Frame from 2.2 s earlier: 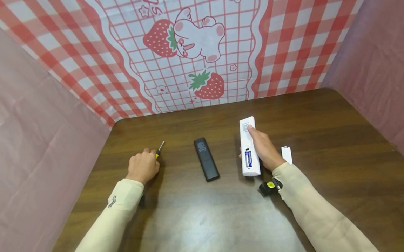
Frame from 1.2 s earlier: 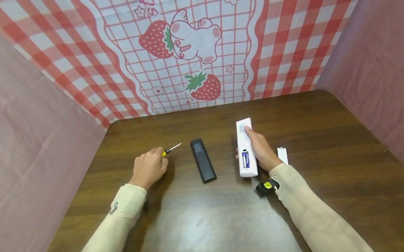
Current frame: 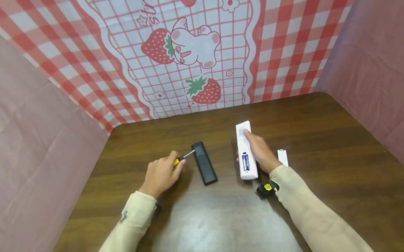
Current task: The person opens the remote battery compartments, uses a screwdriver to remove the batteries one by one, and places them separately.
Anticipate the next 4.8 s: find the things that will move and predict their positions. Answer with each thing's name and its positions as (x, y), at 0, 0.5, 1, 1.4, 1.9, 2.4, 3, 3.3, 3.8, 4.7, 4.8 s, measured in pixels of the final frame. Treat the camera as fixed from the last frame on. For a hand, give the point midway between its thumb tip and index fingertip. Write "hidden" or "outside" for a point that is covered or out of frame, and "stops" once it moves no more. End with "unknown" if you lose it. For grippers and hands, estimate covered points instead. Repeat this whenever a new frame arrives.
yellow-handled screwdriver: (178, 160) (183, 161) (190, 163) (194, 158) (200, 159) (201, 161) (209, 162) (214, 163) (225, 168) (227, 173) (228, 172)
left hand: (184, 160) (191, 159) (197, 163) (202, 157) (208, 159) (209, 160) (217, 161) (222, 164) (234, 168) (238, 172) (238, 173)

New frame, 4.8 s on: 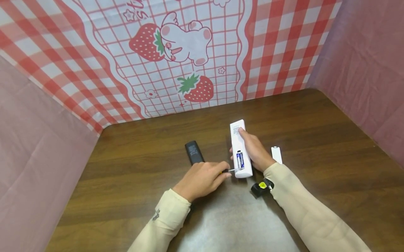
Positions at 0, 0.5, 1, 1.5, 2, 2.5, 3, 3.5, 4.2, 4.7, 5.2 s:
yellow-handled screwdriver: (222, 172) (223, 170) (218, 162) (217, 168) (219, 169) (220, 171) (219, 169) (218, 172) (219, 170) (221, 169) (222, 168)
left hand: (232, 172) (230, 172) (226, 165) (225, 168) (227, 170) (227, 172) (226, 171) (224, 172) (226, 171) stops

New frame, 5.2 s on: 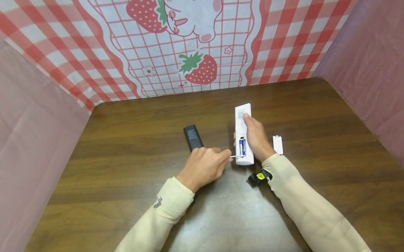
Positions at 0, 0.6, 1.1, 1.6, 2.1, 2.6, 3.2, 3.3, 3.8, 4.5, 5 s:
blue and white battery: (244, 147) (244, 146) (245, 146) (246, 145) (246, 145) (246, 144) (247, 144) (247, 144) (245, 143) (231, 169) (231, 169)

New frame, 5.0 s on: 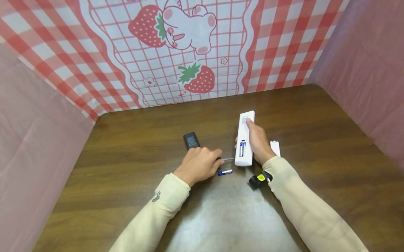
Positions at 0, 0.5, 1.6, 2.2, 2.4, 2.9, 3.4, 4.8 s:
yellow-handled screwdriver: (217, 160) (214, 155) (216, 148) (221, 146) (220, 147) (220, 147) (220, 145) (220, 149)
left hand: (223, 160) (222, 156) (222, 149) (227, 146) (227, 147) (227, 147) (228, 145) (226, 150)
right hand: (248, 123) (245, 124) (245, 123) (244, 124) (244, 124) (243, 125) (243, 125) (241, 127)

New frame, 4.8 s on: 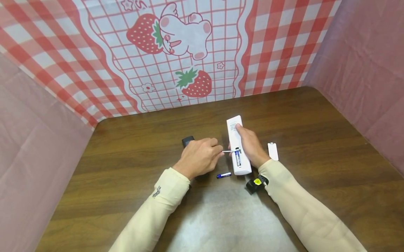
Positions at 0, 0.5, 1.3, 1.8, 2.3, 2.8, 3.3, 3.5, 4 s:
yellow-handled screwdriver: (217, 151) (222, 152) (221, 146) (216, 149) (211, 150) (200, 153) (189, 156) (183, 156) (170, 156)
blue and white battery: (238, 158) (240, 152) (258, 131) stops
left hand: (224, 153) (230, 154) (228, 147) (224, 149) (219, 151) (208, 153) (198, 155) (192, 154) (179, 156)

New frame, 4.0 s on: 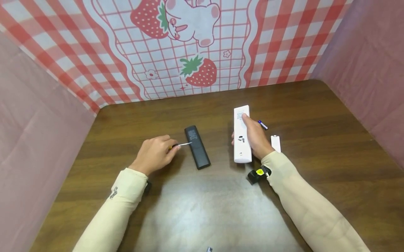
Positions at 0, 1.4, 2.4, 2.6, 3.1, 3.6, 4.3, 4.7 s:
white remote control: (242, 134) (242, 135) (241, 136) (240, 137) (239, 140) (237, 141) (235, 141) (235, 138)
yellow-handled screwdriver: (173, 146) (146, 146) (146, 150) (145, 150) (142, 149) hidden hidden (134, 156)
left hand: (182, 146) (152, 148) (151, 151) (151, 151) (151, 146) (155, 141) (167, 144) (170, 143)
right hand: (243, 119) (243, 120) (241, 120) (240, 121) (237, 125) (234, 131) stops

